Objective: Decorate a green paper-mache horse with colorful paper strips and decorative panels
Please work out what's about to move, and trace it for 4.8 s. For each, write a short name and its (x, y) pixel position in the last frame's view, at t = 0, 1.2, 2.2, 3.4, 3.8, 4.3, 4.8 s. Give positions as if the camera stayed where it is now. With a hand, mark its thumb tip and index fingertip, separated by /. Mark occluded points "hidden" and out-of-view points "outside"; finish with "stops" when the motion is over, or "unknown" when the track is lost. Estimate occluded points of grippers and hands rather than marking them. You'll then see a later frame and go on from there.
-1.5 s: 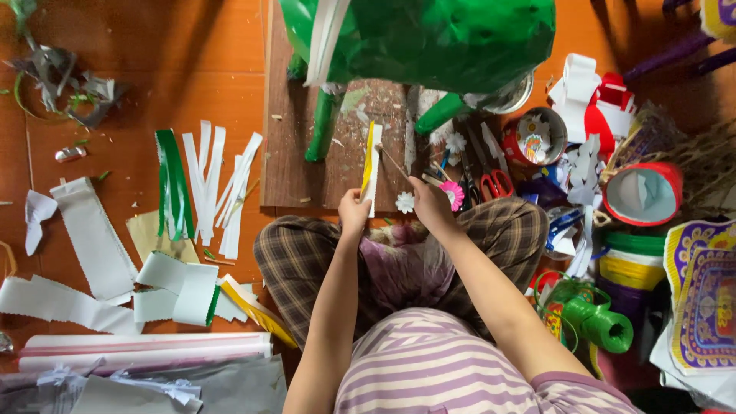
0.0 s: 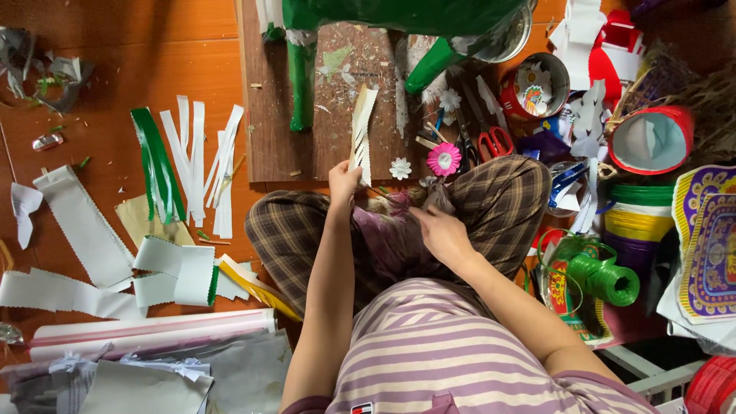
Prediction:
yellow fringed paper strip: (362, 132) (364, 139) (369, 142) (386, 161) (398, 229) (390, 256) (422, 271)
thin wooden glue stick: (389, 198) (394, 192) hidden (518, 90) stops
left hand: (360, 168)/(355, 162) (362, 178)/(367, 169) (365, 187)/(371, 175) (375, 187)/(377, 176) (390, 234)/(377, 190) (372, 240)/(368, 230) (397, 275)/(401, 238)
right hand: (424, 220)/(409, 208) (412, 204)/(402, 199) (397, 137)/(398, 139) (421, 197)/(389, 189) (407, 227)/(409, 225) (427, 280)/(416, 242) (442, 279)/(427, 277)

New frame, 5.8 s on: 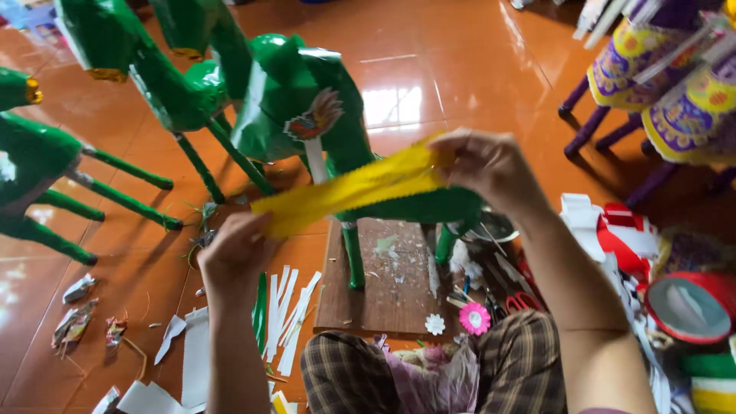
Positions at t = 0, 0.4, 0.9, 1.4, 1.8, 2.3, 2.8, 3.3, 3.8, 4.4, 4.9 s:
yellow fringed paper strip: (351, 187) (361, 36) (384, 40) (377, 47) (369, 61) (360, 68) (351, 80) (339, 82) stops
left hand: (274, 230)/(271, 217) (258, 76)/(257, 43) (293, 60)/(296, 40) (295, 61)/(295, 50) (290, 64)/(292, 55) (289, 60)/(290, 51) (290, 61)/(291, 54) (286, 64)/(286, 57) (297, 59)/(297, 50) stops
right hand: (437, 177)/(434, 161) outside (471, 18)/outside (468, 35)/(459, 16) (461, 56)/(456, 40) (443, 81)/(439, 69) (422, 116)/(419, 106) (385, 141)/(385, 131) (386, 142)/(384, 132) (387, 142)/(381, 126) (383, 136)/(386, 116)

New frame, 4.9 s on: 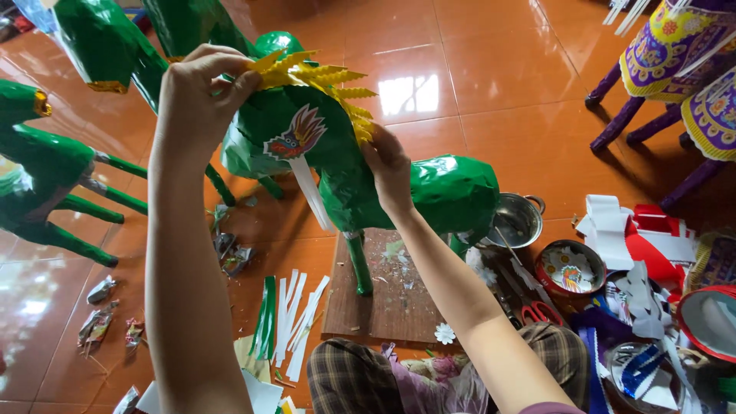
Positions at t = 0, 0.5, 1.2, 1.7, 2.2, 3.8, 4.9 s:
left hand: (256, 78)/(255, 70) (246, 81)/(254, 69) (265, 208)/(271, 179) (274, 230)/(296, 219) unknown
right hand: (366, 148)/(369, 126) (366, 154)/(371, 129) (537, 296)/(532, 288) (574, 379)/(572, 369) outside outside unknown

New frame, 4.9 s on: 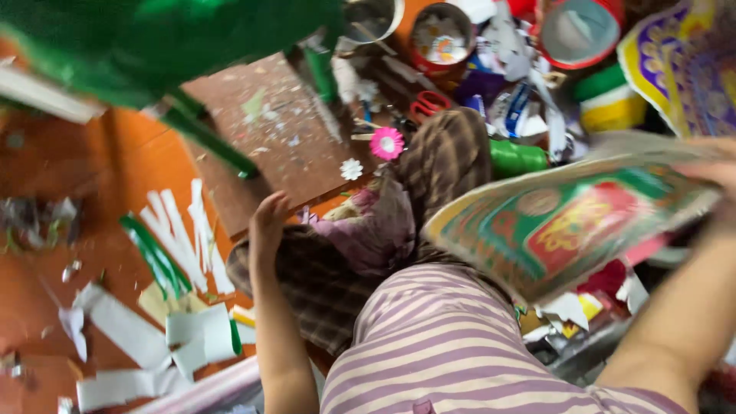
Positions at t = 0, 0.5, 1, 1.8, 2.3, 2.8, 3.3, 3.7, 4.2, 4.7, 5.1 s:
plastic pack of green decorative panels: (451, 224) (336, 236) (261, 268) (239, 271) (222, 278) (224, 272) stops
left hand: (286, 202)/(285, 193) (305, 239)/(301, 215) (257, 322)/(244, 314) (285, 257)/(276, 249) (282, 238)/(268, 245) (287, 233)/(281, 245) (277, 234)/(280, 249) (292, 230)/(282, 248) (285, 233)/(282, 248) stops

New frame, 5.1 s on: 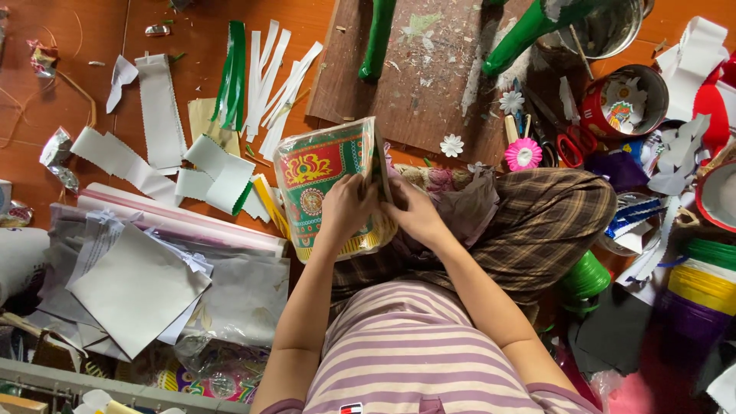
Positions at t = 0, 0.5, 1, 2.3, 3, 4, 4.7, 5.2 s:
plastic pack of green decorative panels: (335, 189) (334, 190) (334, 188) (334, 189) (337, 190) (348, 204) (327, 199) (340, 196)
green and red decorative paper panel: hidden hidden hidden hidden hidden hidden (450, 210) (626, 154)
left hand: (376, 188)/(361, 198) (382, 190)/(363, 199) (378, 189)/(361, 199) (379, 191)/(361, 199) (380, 193)/(363, 199) (348, 210)/(334, 195) (343, 188)/(342, 177) (352, 186)/(352, 177)
right hand: (383, 209)/(380, 186) (382, 210)/(382, 182) (381, 208)/(380, 185) (386, 210)/(380, 182) (395, 205)/(398, 181) (366, 203)/(377, 218) (501, 203)/(490, 198) (662, 210)/(667, 203)

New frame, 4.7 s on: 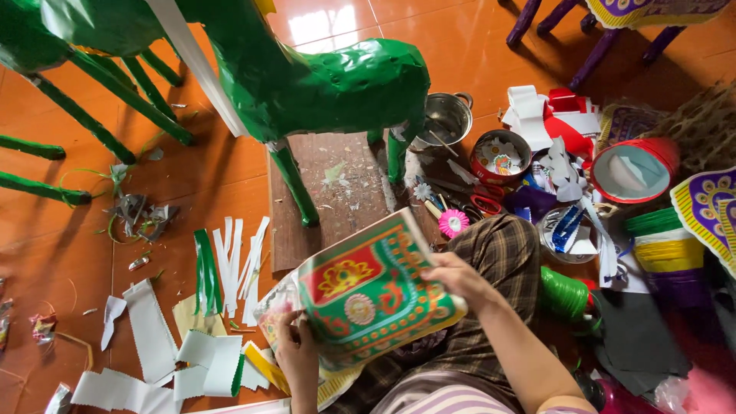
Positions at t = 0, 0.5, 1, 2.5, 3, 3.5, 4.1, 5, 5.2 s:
plastic pack of green decorative panels: (293, 339) (308, 334) (309, 333) (304, 323) (297, 326) (295, 324) (296, 326) (292, 331) (289, 333)
green and red decorative paper panel: (374, 293) (477, 204) (584, 189) (558, 204) stops
left hand: (303, 324)/(300, 315) (316, 321)/(313, 314) (315, 319)/(312, 310) (314, 324)/(316, 302) (311, 311)/(308, 310) (325, 309)/(308, 304) (308, 316)/(307, 318) (307, 327)/(304, 314) (306, 327)/(302, 312)
right hand: (423, 274)/(414, 275) (540, 226)/(541, 220) (597, 233)/(592, 223) (341, 316)/(329, 307) (331, 333)/(319, 311) (335, 324)/(333, 324) (343, 319)/(341, 312) (346, 326)/(331, 325) (340, 321)/(330, 312)

